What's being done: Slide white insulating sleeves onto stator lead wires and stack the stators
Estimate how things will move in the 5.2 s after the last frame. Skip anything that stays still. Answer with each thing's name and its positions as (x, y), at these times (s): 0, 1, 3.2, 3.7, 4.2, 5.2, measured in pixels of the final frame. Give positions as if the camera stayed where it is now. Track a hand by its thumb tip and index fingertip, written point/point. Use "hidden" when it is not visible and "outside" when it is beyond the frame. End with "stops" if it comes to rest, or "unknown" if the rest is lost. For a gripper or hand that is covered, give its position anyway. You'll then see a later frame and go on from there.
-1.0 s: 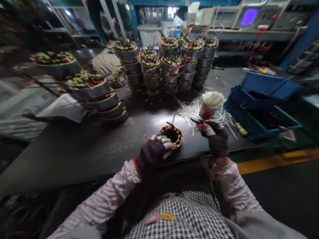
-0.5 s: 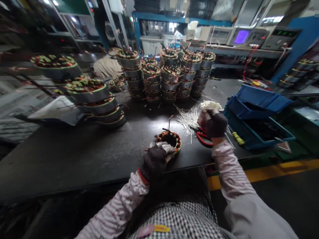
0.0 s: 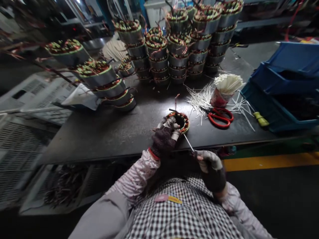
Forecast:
white insulating sleeve: hidden (184, 129) hidden hidden (183, 96) (183, 98)
left hand: (177, 130)/(178, 125) (182, 131)/(183, 131) (178, 136)/(180, 133) unknown

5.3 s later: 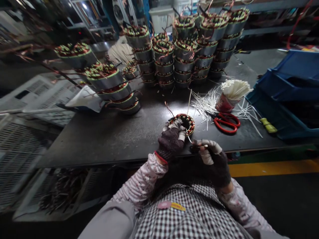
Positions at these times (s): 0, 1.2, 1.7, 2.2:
white insulating sleeve: (190, 141) (189, 134) (190, 133) hidden
left hand: (181, 130)/(182, 124) (187, 134)/(189, 132) (188, 133)/(189, 130) (190, 140)/(191, 134)
right hand: (199, 148)/(196, 143) (188, 136)/(187, 135) (193, 130)/(192, 131) (189, 112)/(189, 116)

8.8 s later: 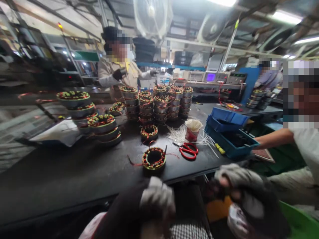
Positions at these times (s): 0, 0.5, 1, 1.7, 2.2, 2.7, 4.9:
copper-wound stator: (154, 161) (155, 160) (155, 160) (159, 155) (158, 157) (159, 157) (157, 155)
right hand: (215, 176)/(211, 175) (165, 164)/(171, 156) (190, 139)/(192, 142) (195, 141)/(194, 142) (176, 178)/(171, 175) (172, 175)/(169, 174) (162, 152)/(162, 156)

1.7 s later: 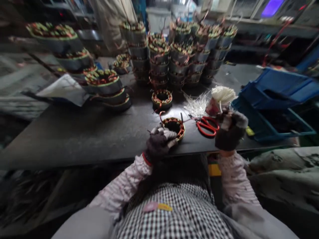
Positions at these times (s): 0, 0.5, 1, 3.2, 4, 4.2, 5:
white insulating sleeve: hidden (183, 147) (180, 146) hidden (183, 127) (175, 118) hidden
left hand: (175, 140)/(176, 139) (171, 137)/(171, 133) (172, 136)/(171, 129) (175, 139)/(178, 141) (165, 139)/(170, 139) (163, 142)/(173, 146) (174, 138)/(176, 135)
right hand: (221, 119)/(217, 119) (192, 158)/(187, 156) (187, 155)/(183, 151) (178, 128)/(176, 132) (174, 134)/(173, 121) (180, 132)/(178, 126) (216, 127)/(212, 124)

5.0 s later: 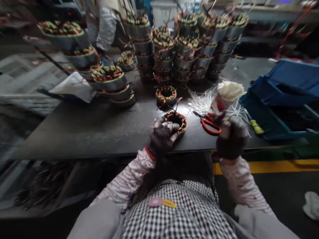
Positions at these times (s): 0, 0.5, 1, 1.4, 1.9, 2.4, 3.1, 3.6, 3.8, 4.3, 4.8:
white insulating sleeve: hidden (192, 135) (184, 147) (179, 137) (178, 131) (178, 137) (179, 119) (180, 108) (180, 103) (177, 103) (177, 103)
white insulating sleeve: hidden hidden (197, 125) (197, 125) (197, 125) (197, 125) (198, 126) (189, 138) (190, 150) (177, 145) (175, 137)
left hand: (178, 134)/(180, 131) (175, 132)/(177, 130) (172, 132)/(172, 127) (175, 133)/(176, 132) (178, 134)/(178, 133) (176, 135)/(177, 132) (180, 134)/(178, 131) (167, 132)/(172, 130) (172, 135)/(174, 131) (168, 131)/(172, 122) (169, 132)/(173, 125)
right hand: (222, 123)/(217, 121) (197, 133)/(192, 131) (191, 165)/(187, 158) (182, 142)/(183, 140) (181, 134)/(177, 132) (182, 140)/(182, 141) (192, 148)/(190, 138) (207, 149)/(204, 147) (202, 164)/(200, 164) (187, 160)/(181, 159) (180, 148)/(176, 147)

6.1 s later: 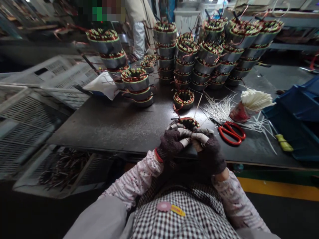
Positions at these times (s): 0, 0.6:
left hand: (190, 139)/(193, 137) (193, 148)/(195, 144)
right hand: (194, 139)/(190, 140) (198, 121)/(196, 123)

